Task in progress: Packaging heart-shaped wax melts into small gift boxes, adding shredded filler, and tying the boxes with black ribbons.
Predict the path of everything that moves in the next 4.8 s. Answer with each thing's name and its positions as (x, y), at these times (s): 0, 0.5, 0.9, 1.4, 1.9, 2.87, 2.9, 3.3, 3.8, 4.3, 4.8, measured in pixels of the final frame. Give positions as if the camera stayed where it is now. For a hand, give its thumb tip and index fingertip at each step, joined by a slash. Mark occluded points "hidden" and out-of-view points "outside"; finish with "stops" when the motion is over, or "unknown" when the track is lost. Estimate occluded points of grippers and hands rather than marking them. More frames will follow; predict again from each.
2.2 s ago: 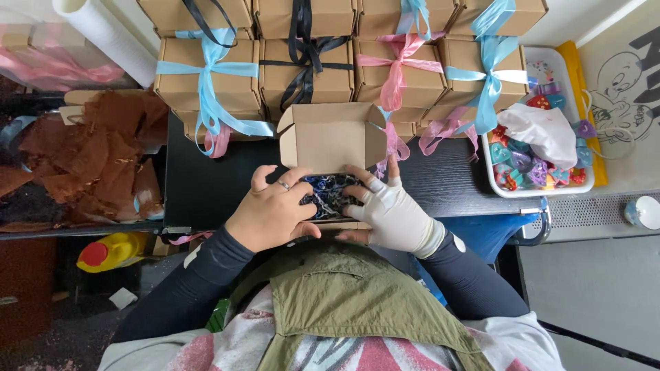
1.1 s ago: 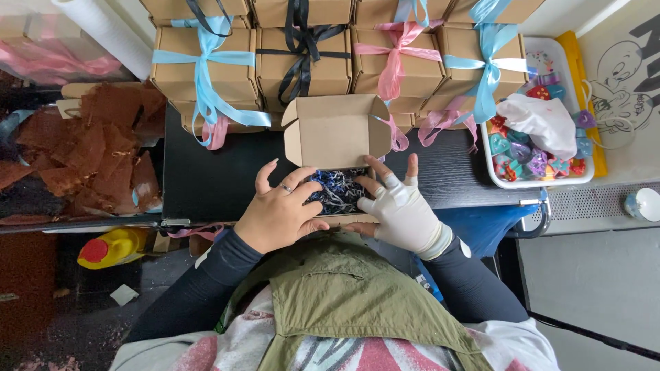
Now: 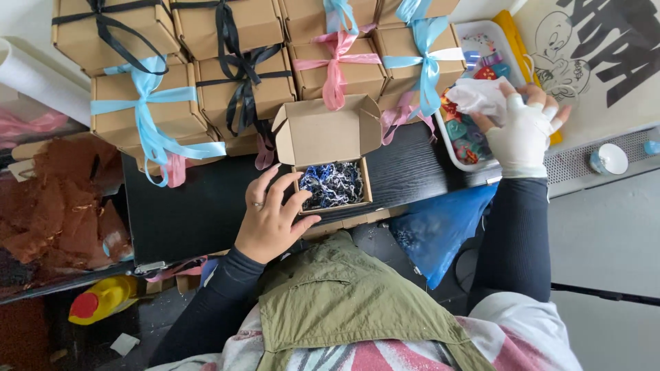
white wiping cloth: (481, 98) (538, 87) (516, 108) (498, 176) (498, 168) (376, 205) (370, 206) (313, 227) (347, 211) (333, 236) (364, 254)
purple textured wax melt: hidden hidden hidden hidden hidden (344, 242) (343, 242) (339, 242) (339, 230) (327, 202) (359, 235)
left hand: (315, 216)/(306, 200) (319, 222)/(301, 179) (317, 218)/(299, 176) (314, 212)/(297, 173) (317, 222)/(292, 175) (332, 246)/(345, 203) (331, 245)/(345, 202) (326, 246)/(324, 190) (339, 250)/(329, 194) (332, 219)/(319, 180) (365, 250)/(364, 220)
right hand: (476, 112)/(505, 87) (557, 90)/(561, 84) (533, 123)/(545, 97) (502, 162)/(518, 177) (481, 156)/(500, 126) (367, 241)/(391, 174) (372, 226)/(397, 168) (345, 264)/(327, 218) (348, 245)/(360, 221) (350, 248)/(331, 237) (387, 231)/(344, 200)

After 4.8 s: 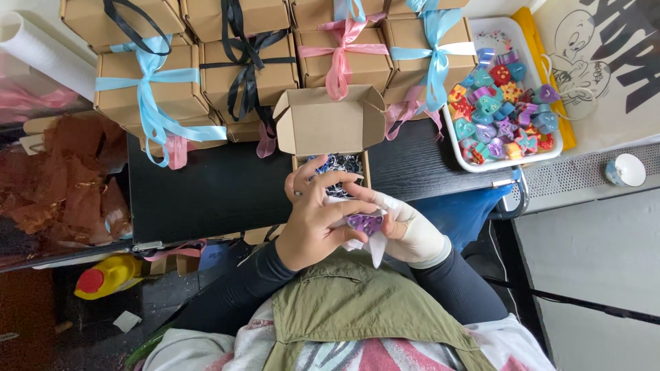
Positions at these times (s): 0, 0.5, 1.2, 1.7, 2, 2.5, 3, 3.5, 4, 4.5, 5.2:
white wiping cloth: (367, 239) (368, 253) (520, 165) (514, 158) (509, 153) (506, 145) (515, 153) (387, 237) (329, 211) (347, 186) (336, 208)
purple textured wax melt: (364, 223) (357, 231) (270, 199) (274, 188) stops
blue heart wax melt: hidden hidden hidden hidden hidden hidden (524, 117) (359, 212) (341, 218) (330, 211) (347, 224)
left hand: (369, 238)/(370, 209) (353, 244)/(367, 217) (263, 202)/(269, 186) (271, 189)/(284, 178) (296, 214)/(281, 164) (286, 205)/(282, 174) (286, 196)/(273, 167) (362, 227)/(366, 199) (341, 227)/(330, 180) (337, 224)/(341, 186) (354, 242)/(351, 214)
right hand: (392, 221)/(351, 187) (377, 226)/(341, 213) (519, 139)/(534, 131) (514, 132)/(520, 119) (507, 116)/(525, 108) (505, 115)/(515, 106) (547, 116)/(546, 121) (373, 204)/(379, 205) (354, 237)/(344, 201) (340, 224)/(359, 215) (374, 231)/(341, 191)

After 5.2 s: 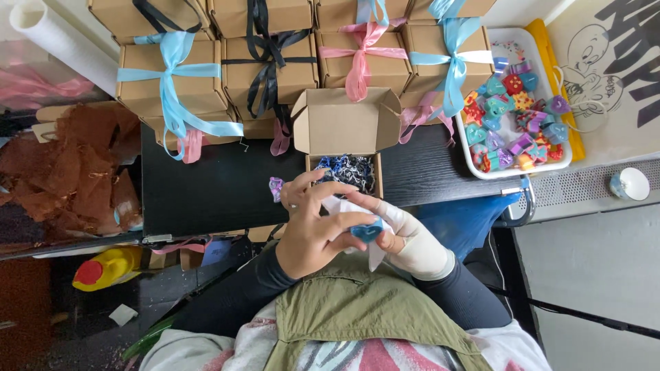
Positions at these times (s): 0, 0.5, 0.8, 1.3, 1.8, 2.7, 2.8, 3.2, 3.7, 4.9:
white wiping cloth: (349, 211) (382, 262) (428, 210) (490, 167) (493, 165) (509, 150) (527, 155) (406, 243) (388, 226) (348, 236)
blue heart wax melt: (366, 230) (369, 237) (319, 204) (261, 186) (262, 186) (252, 195) stops
lavender and teal heart wax melt: hidden hidden hidden hidden hidden (528, 119) (545, 118) (385, 214) (344, 228) (334, 229)
left hand: (366, 247)/(364, 218) (365, 256)/(377, 225) (329, 228)/(314, 188) (267, 201)/(254, 181) (271, 198)/(257, 177) (269, 201)/(247, 173) (266, 200)/(239, 167) (345, 251)/(344, 216) (338, 243)/(342, 219) (316, 252)/(331, 218)
right hand: (387, 236)/(353, 195) (389, 243)/(343, 212) (422, 192)/(435, 196) (503, 132)/(520, 114) (495, 133)/(504, 129) (528, 122)/(535, 116) (551, 121)/(561, 114) (395, 206)/(389, 188) (390, 196)/(377, 185) (354, 247)/(351, 251)

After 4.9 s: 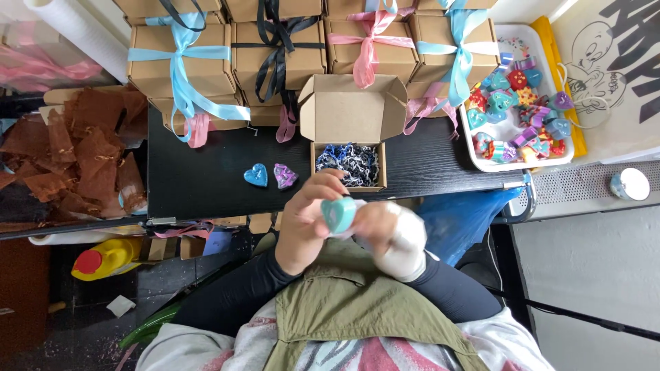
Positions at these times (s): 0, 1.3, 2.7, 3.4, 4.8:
white wiping cloth: (354, 218) (404, 200) (466, 137) stops
lavender and teal heart wax melt: (338, 213) (326, 207) (260, 177) stops
left hand: (323, 231)/(338, 199) (335, 230)/(327, 193) (131, 154)/(107, 145) (47, 131)/(49, 140) (5, 114)/outside
right hand: (359, 229)/(356, 233) (389, 230)/(411, 176) (436, 149)/(433, 136) (426, 141)/(422, 135) (282, 209)/(266, 210)

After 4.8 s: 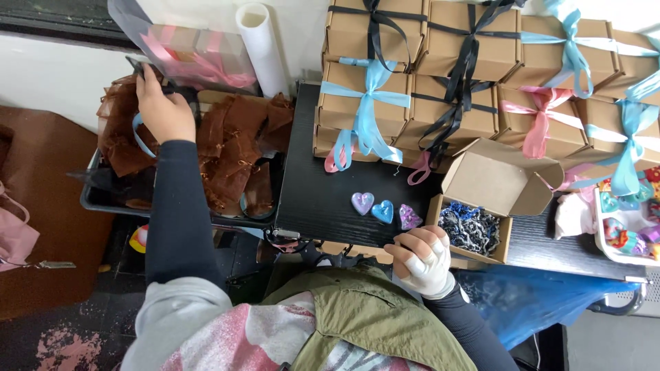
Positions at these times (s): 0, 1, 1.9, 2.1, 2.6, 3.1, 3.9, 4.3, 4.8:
blue heart wax melt: (383, 211) (383, 211) (383, 211) (383, 211) (383, 211) (383, 211) (413, 232) (432, 245) (429, 277)
black organza pouch: (137, 68) (377, 233) (426, 319) (427, 312) (428, 308) (425, 297) (364, 253) (387, 256) (426, 276)
black organza pouch: hidden (354, 289) (393, 320) (401, 326) (401, 329) (400, 323) hidden hidden hidden
left hand: (166, 94)/(143, 64) (349, 234)/(352, 195) (441, 302)/(441, 291) (440, 293)/(438, 285) (443, 288)/(449, 293) (448, 310)/(444, 298) (380, 259)/(366, 247) (393, 264)/(387, 243) (443, 295)/(436, 264)
right hand: (396, 248)/(387, 246) (396, 246)/(387, 230) (438, 305)/(445, 294) (452, 315)/(467, 306) (458, 309)/(476, 299) (446, 302)/(459, 295) (400, 234)/(390, 200) (422, 266)/(439, 227) (427, 309)/(426, 261)

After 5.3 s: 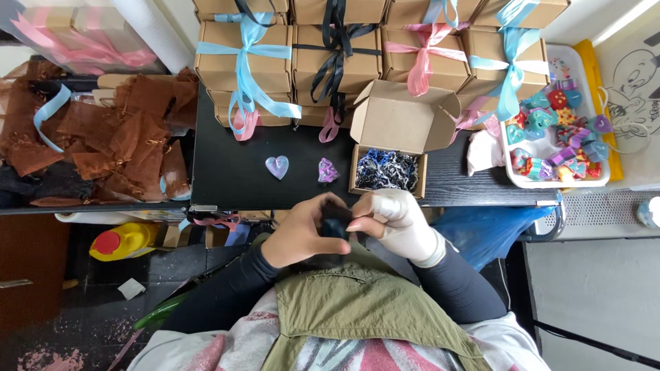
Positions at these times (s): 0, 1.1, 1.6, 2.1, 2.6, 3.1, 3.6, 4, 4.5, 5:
blue heart wax melt: (332, 229) (334, 237) (360, 234) (370, 213) (376, 162) (366, 159) (372, 160) stops
lavender and teal heart wax melt: (276, 166) (276, 166) (276, 166) (276, 166) (276, 166) (276, 166) (308, 179) (375, 217) (364, 236) (410, 255)
black organza pouch: (332, 231) (335, 235) (362, 225) (374, 209) (376, 155) (365, 154) (372, 156) stops
black organza pouch: hidden (317, 260) (349, 266) (356, 245) (311, 229) (282, 210) (304, 217) (323, 223) (351, 232) (355, 212)
left hand: (352, 247)/(345, 215) (314, 192)/(329, 200) (348, 201)/(360, 203) (356, 199)/(350, 182) (306, 196)/(304, 194) (281, 177)/(269, 168) (317, 195)/(302, 166) (373, 244)/(367, 191) (345, 202)/(329, 171) (341, 214)/(342, 206)
right hand: (348, 233)/(359, 221) (376, 263)/(399, 264) (402, 213)/(413, 208) (375, 218)/(381, 191) (376, 157)/(386, 133) (366, 151)/(373, 123) (383, 204)/(388, 193) (382, 236)/(365, 193) (366, 263)/(353, 225) (420, 278)/(398, 238)

